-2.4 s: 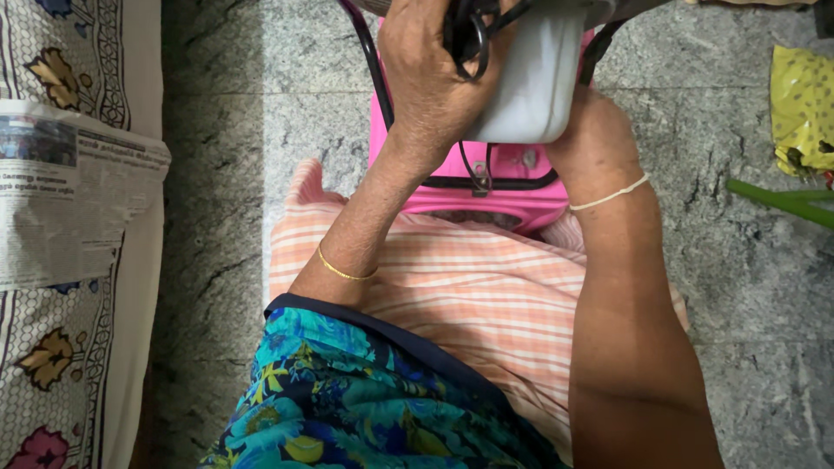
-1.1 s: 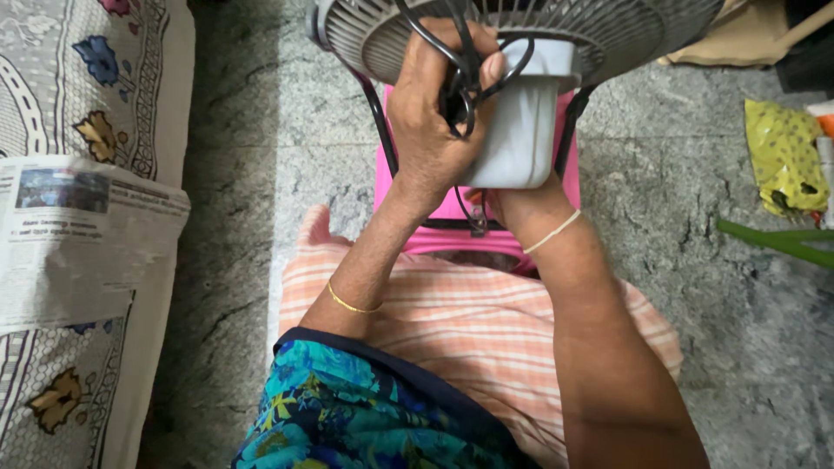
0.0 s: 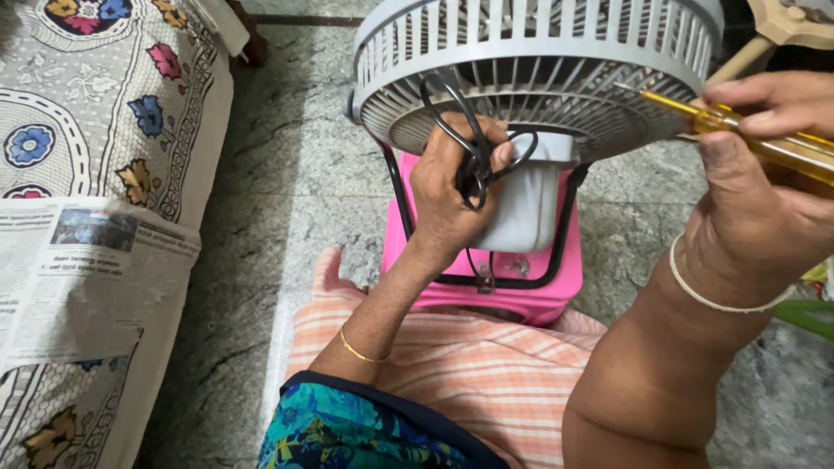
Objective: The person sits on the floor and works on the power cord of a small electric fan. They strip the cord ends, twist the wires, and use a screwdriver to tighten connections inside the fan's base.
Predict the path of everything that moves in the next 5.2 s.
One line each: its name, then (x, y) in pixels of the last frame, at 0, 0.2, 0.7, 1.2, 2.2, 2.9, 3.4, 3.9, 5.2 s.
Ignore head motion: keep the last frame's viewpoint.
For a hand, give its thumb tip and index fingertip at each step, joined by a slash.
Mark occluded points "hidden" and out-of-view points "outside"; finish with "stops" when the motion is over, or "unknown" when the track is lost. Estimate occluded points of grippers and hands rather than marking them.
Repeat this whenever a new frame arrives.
yellow-handled screwdriver: (743, 130) (684, 149) (640, 149) (691, 167) (704, 149) (664, 148) (660, 144) (660, 171) (771, 124)
right hand: (688, 125)/(726, 123) (654, 146)/(685, 153) (591, 133)/(630, 133) (640, 154)/(682, 141) (655, 145)/(700, 132) (627, 138)/(666, 121) (627, 136)/(664, 131) (619, 150)/(649, 155) (776, 100)/(793, 97)

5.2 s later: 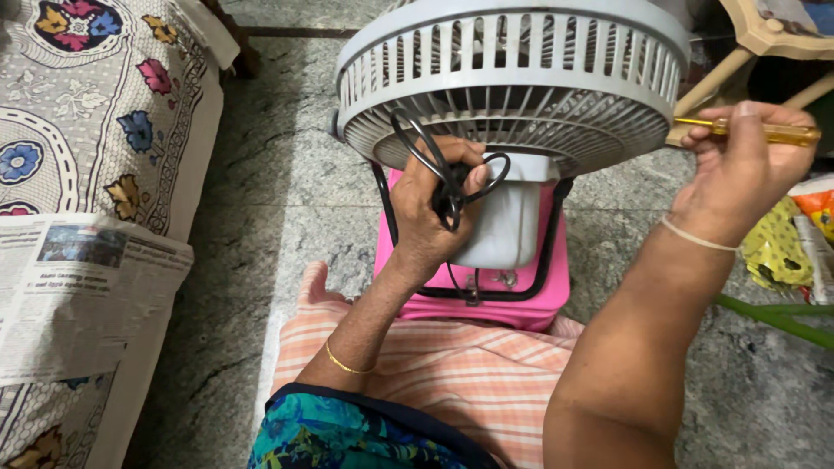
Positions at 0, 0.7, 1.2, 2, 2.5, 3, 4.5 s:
yellow-handled screwdriver: (743, 130) (701, 151) (749, 157) (632, 178) (659, 177) (698, 176) (604, 172)
right hand: (747, 107)/(764, 104) (685, 130)/(697, 128) (717, 146)/(733, 150) (592, 172)/(616, 163) (623, 176)/(640, 172) (667, 179)/(690, 167) (587, 173)/(597, 162)

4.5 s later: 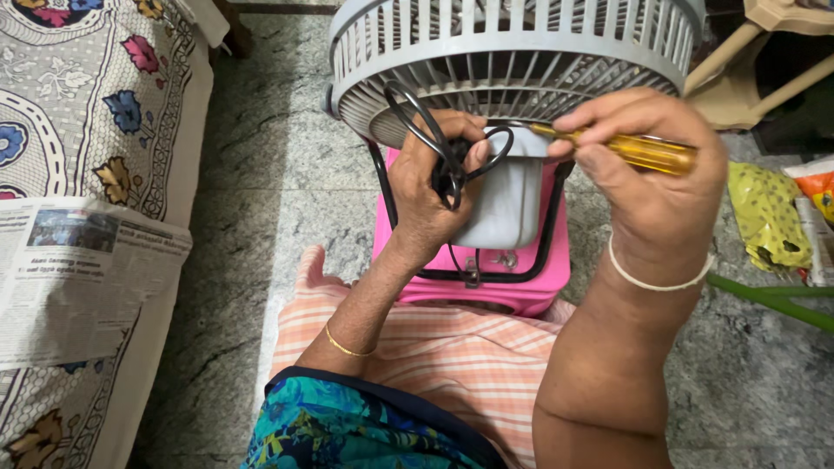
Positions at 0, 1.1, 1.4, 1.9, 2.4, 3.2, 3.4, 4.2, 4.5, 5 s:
yellow-handled screwdriver: (615, 146) (517, 265) (544, 233) (505, 247) (552, 265) (495, 247) (484, 244) (515, 229) (496, 249) (479, 241)
black power cord: (448, 154) (477, 210) (515, 184) (464, 195) (525, 204) (480, 228) (467, 232) (482, 196) (404, 179) (379, 159)
left hand: (490, 141)/(474, 133) (535, 234)/(528, 157) (539, 211)/(524, 146) (424, 197)/(331, 95) (433, 193)/(477, 161) (500, 220)/(486, 196) (486, 201)/(464, 199) (501, 220)/(475, 157) (448, 152)/(431, 157) (427, 140)/(420, 101)
right hand: (598, 146)/(608, 136) (476, 230)/(488, 191) (496, 212)/(504, 175) (479, 227)/(480, 187) (487, 231)/(505, 192) (486, 244)/(484, 202) (483, 248)/(487, 209) (455, 221)/(482, 202) (462, 231)/(459, 220) (447, 247)/(461, 169)

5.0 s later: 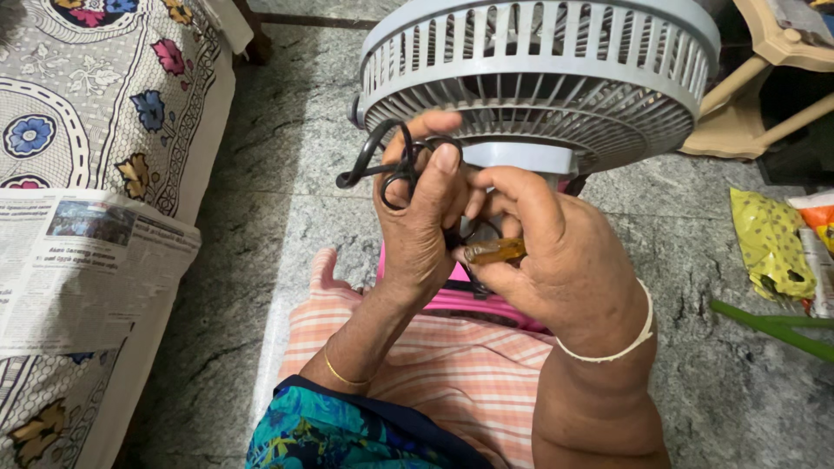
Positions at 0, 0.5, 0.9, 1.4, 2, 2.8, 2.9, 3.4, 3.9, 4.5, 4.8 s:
yellow-handled screwdriver: (498, 250) (644, 279) (486, 272) (533, 261) (485, 251) (550, 205) (555, 199) (546, 197) (550, 205) (560, 188) (562, 191)
black power cord: (404, 167) (533, 223) (453, 186) (415, 179) (435, 185) (548, 169) (557, 163) (544, 161) (541, 161) (553, 147) (554, 151)
left hand: (452, 151)/(446, 113) (559, 265)/(561, 190) (499, 214)/(468, 136) (441, 152)/(437, 110) (441, 155)/(458, 149) (436, 172)/(461, 113) (439, 132)/(431, 73) (386, 120)/(361, 62) (530, 92)/(533, 15) (482, 306)/(463, 302) (511, 276)/(523, 259)
right hand: (465, 254)/(484, 179) (570, 231)/(600, 214) (493, 247)/(488, 241) (455, 273)/(493, 211) (442, 265)/(477, 137) (517, 186)/(547, 151) (528, 174)/(561, 143) (532, 171)/(554, 137) (533, 182)/(557, 142) (552, 174)/(570, 149) (553, 182)/(573, 151)

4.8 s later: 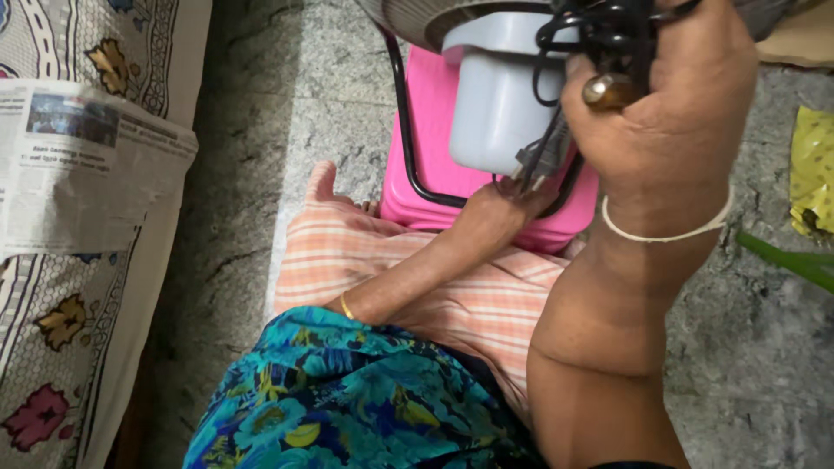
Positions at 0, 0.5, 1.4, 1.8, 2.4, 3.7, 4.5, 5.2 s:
yellow-handled screwdriver: (609, 91) (614, 93) (630, 96) (622, 93) (610, 104) (603, 113) (598, 88) (600, 111)
black power cord: (606, 33) (613, 27) (621, 38) (616, 33) (610, 47) (605, 55) (597, 28) (600, 56)
small crumpled white wad: hidden hidden hidden hidden hidden (377, 76) (392, 44) (339, 43)
left hand: (526, 204)/(542, 186) (519, 177)/(526, 168) (402, 132)/(409, 125) (391, 55)/(393, 49) (406, 165)/(410, 158) (382, 78)/(380, 78) (387, 25)/(386, 23) (343, 40)/(337, 35)
right hand: (597, 79)/(634, 31) (592, 59)/(641, 5) (599, 72)/(658, 18) (592, 80)/(626, 42) (592, 71)/(633, 12) (587, 76)/(635, 9) (562, 47)/(590, 15) (574, 71)/(596, 23)

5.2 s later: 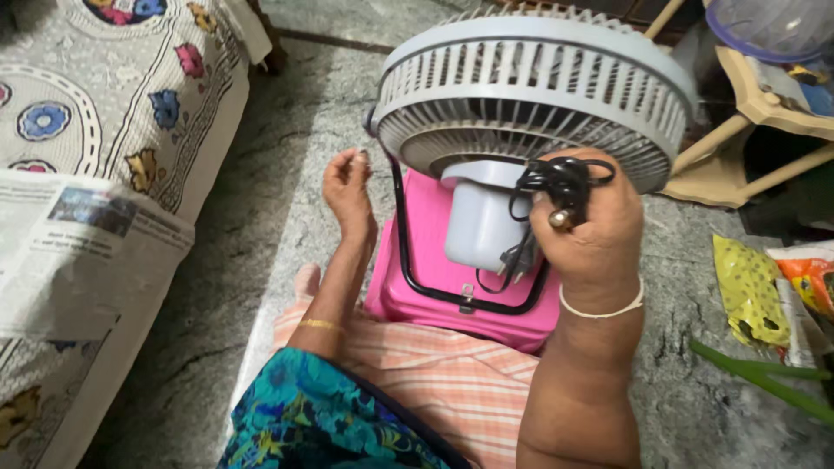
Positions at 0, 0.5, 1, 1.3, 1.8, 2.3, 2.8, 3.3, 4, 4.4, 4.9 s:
small crumpled white wad: (358, 156) (503, 80) (520, 58) (529, 46) (391, 89) (554, 82) (535, 83) (530, 94) (507, 139) (472, 138) (459, 127)
left hand: (361, 155)/(357, 151) (493, 81)/(502, 59) (624, 72)/(653, 54) (528, 42)/(525, 27) (389, 88)/(387, 79) (533, 100)/(541, 63) (522, 87)/(526, 60) (519, 95)/(523, 68) (486, 177)/(509, 139) (457, 148)/(460, 125) (460, 149)/(467, 130)
right hand: (541, 193)/(553, 166) (548, 202)/(565, 173) (544, 200)/(575, 162) (547, 200)/(564, 171) (545, 196)/(558, 171) (531, 194)/(549, 168) (534, 196)/(548, 173) (536, 198)/(553, 178) (536, 200)/(551, 179) (534, 195)/(553, 173) (532, 194)/(554, 171)

